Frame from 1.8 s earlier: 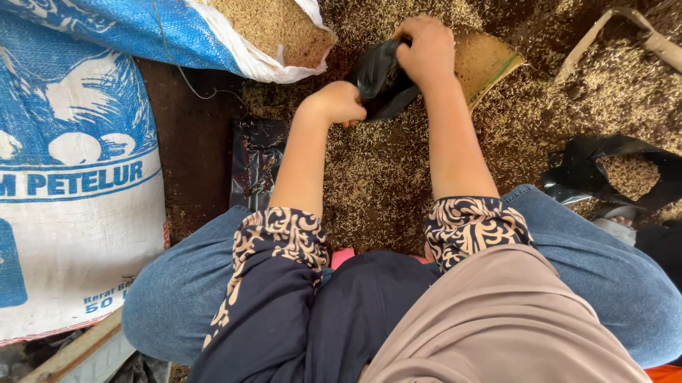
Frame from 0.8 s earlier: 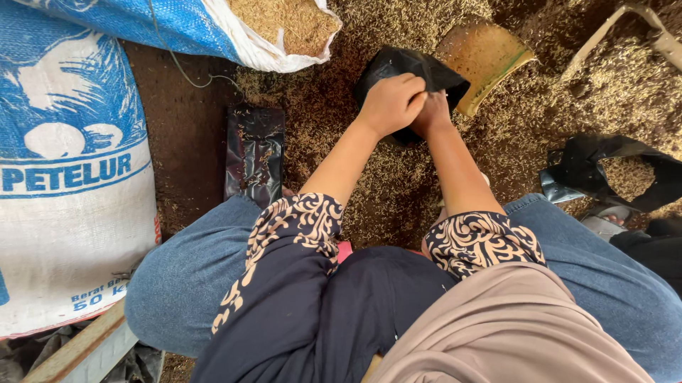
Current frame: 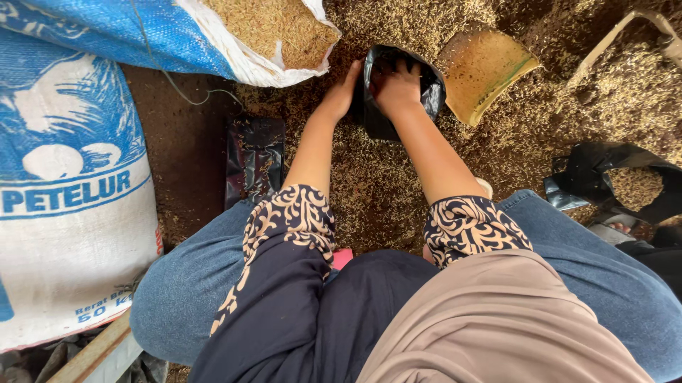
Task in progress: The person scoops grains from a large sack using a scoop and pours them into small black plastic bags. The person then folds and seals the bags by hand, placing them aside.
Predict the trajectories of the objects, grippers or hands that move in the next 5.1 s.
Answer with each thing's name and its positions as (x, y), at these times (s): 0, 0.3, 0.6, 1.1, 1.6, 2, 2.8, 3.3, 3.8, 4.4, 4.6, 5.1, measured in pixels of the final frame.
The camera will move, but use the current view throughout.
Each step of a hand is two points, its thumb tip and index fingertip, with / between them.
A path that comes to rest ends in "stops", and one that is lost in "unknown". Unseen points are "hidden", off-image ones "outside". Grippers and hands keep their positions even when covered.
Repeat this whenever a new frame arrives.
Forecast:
black plastic planting bag: (401, 94) (384, 97) (384, 95) (372, 79) (370, 73) (370, 73) (370, 73) (383, 82) (367, 85) (378, 68) (380, 63) (374, 67)
yellow plastic scoop: (485, 72) (485, 72) (485, 72) (485, 72) (466, 77) (523, 33) (483, 39) (511, 63) (435, 82) (406, 67) (440, 72) (449, 74)
left hand: (358, 61)/(356, 65) (378, 94)/(351, 71) (352, 87)/(339, 86) (336, 91)/(322, 73) (337, 32)/(329, 48) outside outside (359, 72)/(375, 33) (360, 35)/(342, 41) (364, 46)/(357, 48) (360, 53)/(348, 45) (344, 62)/(337, 70)
right hand: (372, 87)/(374, 74) (408, 86)/(402, 74) (414, 97)/(436, 103) (420, 74)/(431, 58) (489, 39)/(511, 40) (527, 66)/(575, 33) (484, 53)/(520, 22) (513, 38)/(510, 35) (466, 69)/(480, 71) (403, 36)/(482, 1) (443, 19)/outside (403, 68)/(430, 70)

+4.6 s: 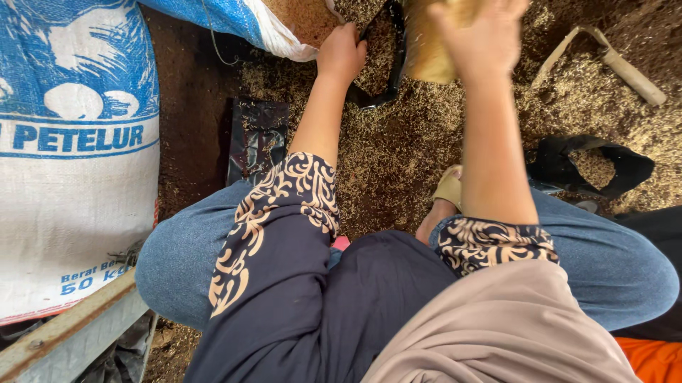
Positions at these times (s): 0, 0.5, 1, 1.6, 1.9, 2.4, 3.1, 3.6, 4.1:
black plastic planting bag: (376, 59) (371, 61) (367, 68) (358, 64) (361, 60) (362, 72) (366, 79) (373, 80) (371, 73)
left hand: (363, 41)/(352, 34) (349, 47)/(341, 54) (330, 51)/(326, 53) (344, 84)/(333, 86) (344, 86)/(334, 89) (348, 96)/(338, 109) (361, 110)/(353, 125) (346, 98)/(337, 105) (322, 86)/(319, 108)
right hand: (439, 8)/outside (400, 56)/(422, 61) (420, 60)/(423, 68) (384, 60)/(375, 48) (371, 73)/(366, 60) (371, 54)/(366, 49) (367, 68)/(358, 52) (345, 183)/(332, 165) (334, 118)/(329, 115)

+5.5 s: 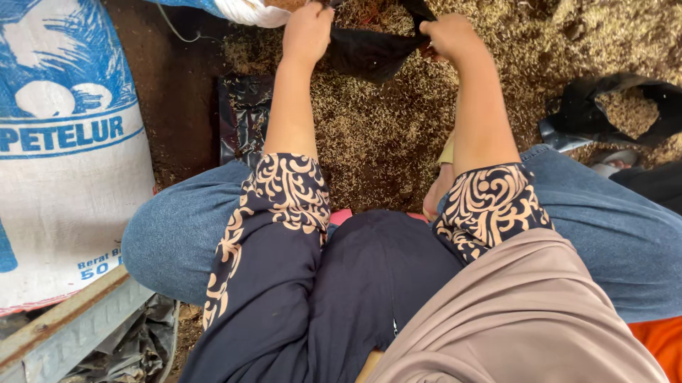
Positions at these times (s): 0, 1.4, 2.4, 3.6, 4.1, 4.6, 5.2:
black plastic planting bag: (373, 43) (355, 48) (333, 56) (391, 61) (381, 77) (369, 113) (381, 103)
left hand: (329, 12)/(328, 24) (349, 49)/(336, 47) (311, 47)/(292, 47) (352, 83)/(350, 77) (332, 62)/(343, 71) (343, 77)/(337, 84) (352, 82)/(356, 83)
right hand: (423, 26)/(431, 44) (358, 87)/(361, 59) unknown

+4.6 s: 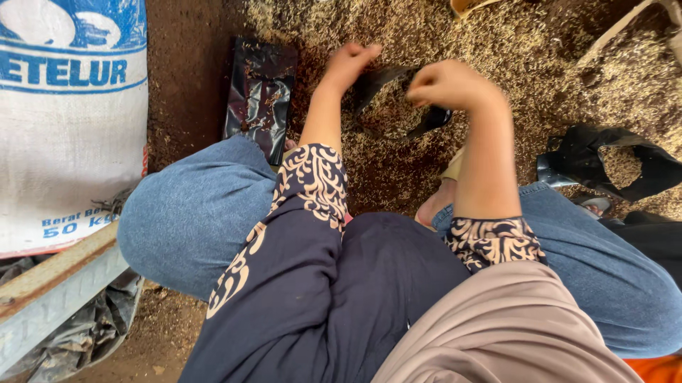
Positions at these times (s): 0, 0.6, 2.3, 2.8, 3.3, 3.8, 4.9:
black plastic planting bag: (399, 103) (414, 95) (402, 101) (435, 67) (643, 91) (607, 109) (607, 109)
left hand: (377, 58)/(366, 65) (388, 67)/(389, 68) (394, 61)/(370, 64) (414, 12)/(405, 15) (410, 17)/(410, 22) (349, 80)/(345, 79) (320, 26)/(322, 21)
right hand: (411, 101)/(414, 98) (448, 58)/(448, 50) (393, 83)/(404, 91) (486, 82)/(489, 71) (643, 95)/(659, 88) (542, 61)/(550, 49) (350, 147)/(330, 130)

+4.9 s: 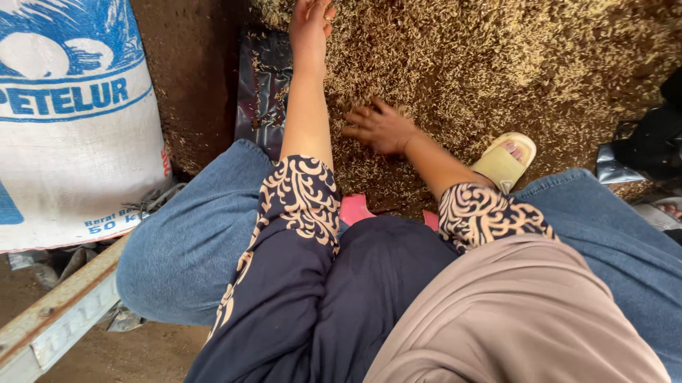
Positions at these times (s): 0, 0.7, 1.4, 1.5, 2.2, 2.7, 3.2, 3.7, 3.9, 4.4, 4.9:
stack of flat black plastic bags: (264, 94) (256, 88) (229, 100) (224, 99) (253, 92) (270, 107) (253, 139) (244, 152) (245, 146) (290, 137) (290, 137)
black plastic planting bag: hidden hidden hidden hidden hidden hidden hidden (287, 63) (302, 66) (309, 77) (290, 48)
left hand: (320, 4)/outside (300, 69)/(294, 36) (279, 72)/(241, 26) (270, 74)/(231, 31) (308, 64)/(290, 16) (325, 79)/(304, 44) (297, 89)/(293, 83) (312, 94)/(302, 89) (314, 93)/(299, 80) (293, 76)/(294, 78) (263, 53)/(266, 50)
right hand: (366, 141)/(342, 124) (329, 63)/(324, 42) (315, 82)/(307, 51) (299, 88)/(287, 56) outside (487, 15)/(510, 16) (407, 12)/(398, 3) (345, 69)/(340, 54) (340, 70)/(335, 59) (312, 62)/(337, 52) (298, 53)/(327, 35)

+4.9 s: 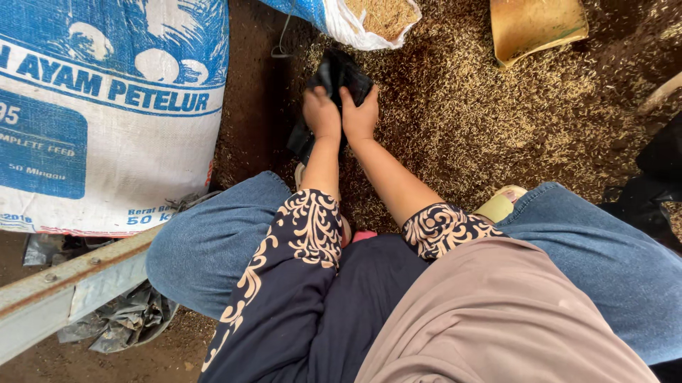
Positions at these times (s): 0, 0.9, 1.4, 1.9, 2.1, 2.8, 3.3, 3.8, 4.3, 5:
black plastic planting bag: (339, 85) (353, 85) (476, 72) (487, 61) (500, 48) (487, 47) (444, 74) (439, 72) (455, 84) (448, 88)
left hand: (318, 85)/(319, 86) (331, 63)/(334, 64) (463, 134)/(482, 82) (484, 33)/(487, 42) (519, 54)/(521, 34) (494, 63)/(495, 52) (418, 55)/(411, 58) (417, 60)/(414, 55) (413, 70)/(414, 62) (439, 76)/(430, 55)
right hand: (345, 88)/(368, 81) (374, 71)/(374, 73) (500, 49)/(486, 56) (507, 55)/(503, 46) (517, 52)/(520, 46) (510, 51)/(508, 48) (478, 62)/(485, 54) (461, 87)/(469, 75) (496, 92)/(508, 74) (453, 80)/(482, 68)

